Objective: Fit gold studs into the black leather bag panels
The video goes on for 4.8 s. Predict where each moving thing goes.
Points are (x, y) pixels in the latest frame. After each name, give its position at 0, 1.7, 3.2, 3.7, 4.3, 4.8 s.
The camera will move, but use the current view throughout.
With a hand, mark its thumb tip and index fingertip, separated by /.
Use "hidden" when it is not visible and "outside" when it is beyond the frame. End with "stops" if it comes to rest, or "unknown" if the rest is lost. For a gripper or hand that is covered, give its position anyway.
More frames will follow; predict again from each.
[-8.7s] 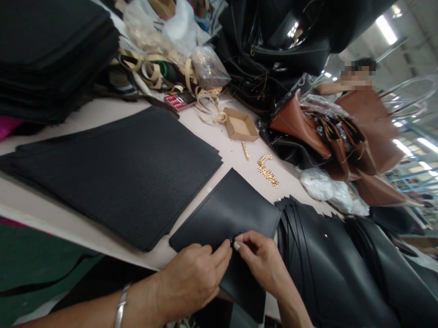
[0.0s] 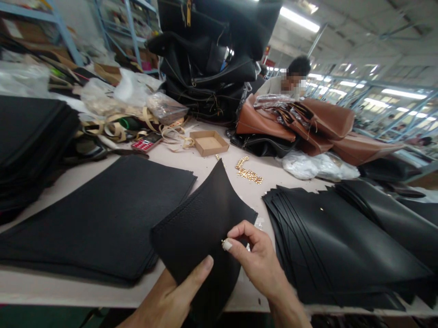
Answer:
black leather panel: (204, 232) (201, 241) hidden (240, 209) (218, 226) (208, 227)
small gold stud: (223, 242) (219, 251) hidden hidden hidden hidden
left hand: (207, 263)/(213, 252) (202, 245)/(192, 276) unknown
right hand: (226, 241)/(228, 242) (224, 249)/(223, 256) (245, 181)/(247, 179) unknown

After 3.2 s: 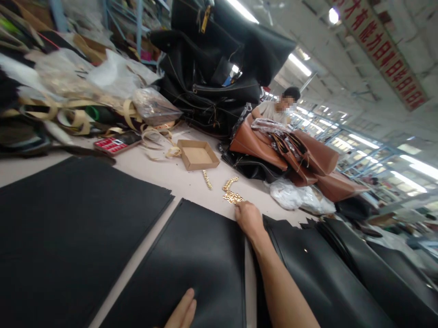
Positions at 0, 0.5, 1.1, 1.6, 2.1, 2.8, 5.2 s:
black leather panel: hidden (203, 244) (193, 264) (195, 265) (197, 266) (197, 270) (314, 283)

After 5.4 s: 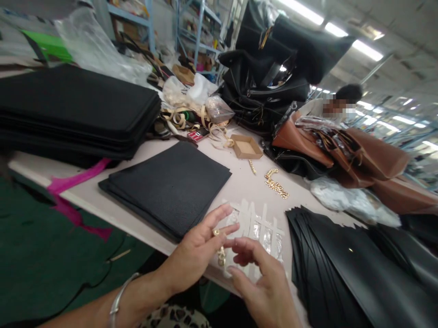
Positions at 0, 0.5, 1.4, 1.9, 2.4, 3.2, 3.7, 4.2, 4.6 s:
black leather panel: (171, 185) (171, 185) (171, 185) (171, 185) (171, 185) (172, 193) (165, 204) (180, 220) (185, 222)
small gold stud: hidden hidden (225, 241) (215, 242) (195, 243) (183, 178) (179, 206) (198, 217) (198, 218)
handful of gold studs: (220, 253) (225, 243) hidden hidden hidden hidden (117, 232) (121, 235) (96, 218)
left hand: (229, 233)/(231, 208) (225, 241)/(232, 243) (223, 242)/(232, 249) (215, 240)/(230, 244) (199, 234)/(207, 241) (128, 222)/(142, 223) (148, 214)/(140, 230) (144, 220)/(148, 217) (125, 203)/(117, 191)
right hand: (236, 267)/(233, 245) (228, 247)/(221, 237) (228, 246)/(223, 241) (222, 247)/(213, 235) (197, 246)/(197, 250) (182, 178)/(182, 176) (176, 204)/(174, 205) (196, 215)/(197, 218) (197, 215)/(197, 218)

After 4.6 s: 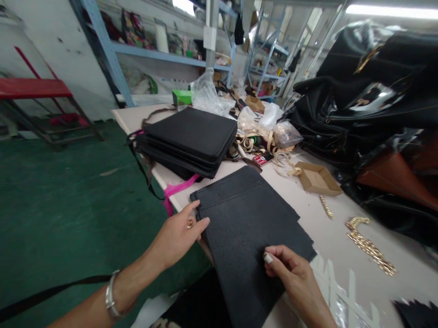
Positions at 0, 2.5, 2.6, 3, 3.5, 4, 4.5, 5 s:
black leather panel: (253, 255) (340, 308) (339, 309) (338, 310) (336, 312) (333, 314) (333, 308) (325, 296)
small gold stud: (266, 255) hidden hidden hidden hidden outside hidden hidden
right hand: (266, 253)/(263, 254) outside/(391, 309) outside/(420, 300) (377, 267)/(383, 266) (372, 257)/(382, 257) outside/(355, 324) outside outside

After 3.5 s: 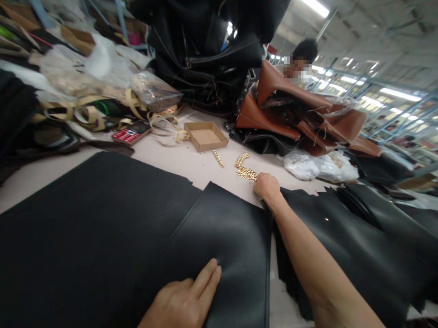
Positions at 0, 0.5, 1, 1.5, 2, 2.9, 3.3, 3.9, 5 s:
black leather panel: (218, 261) (214, 266) (208, 266) (204, 255) (203, 251) (250, 265) (274, 283) outside outside
black leather panel: (89, 232) (89, 232) (89, 232) (89, 232) (89, 232) (89, 232) (89, 232) (89, 232) (142, 252)
small gold stud: hidden (224, 257) hidden hidden hidden (228, 242) (265, 234) (319, 221) (319, 221)
right hand: (252, 184)/(257, 180) (242, 245)/(239, 246) (225, 265)/(221, 271) (227, 263)/(223, 271) (225, 265)/(224, 265) (275, 206)/(272, 202) unknown

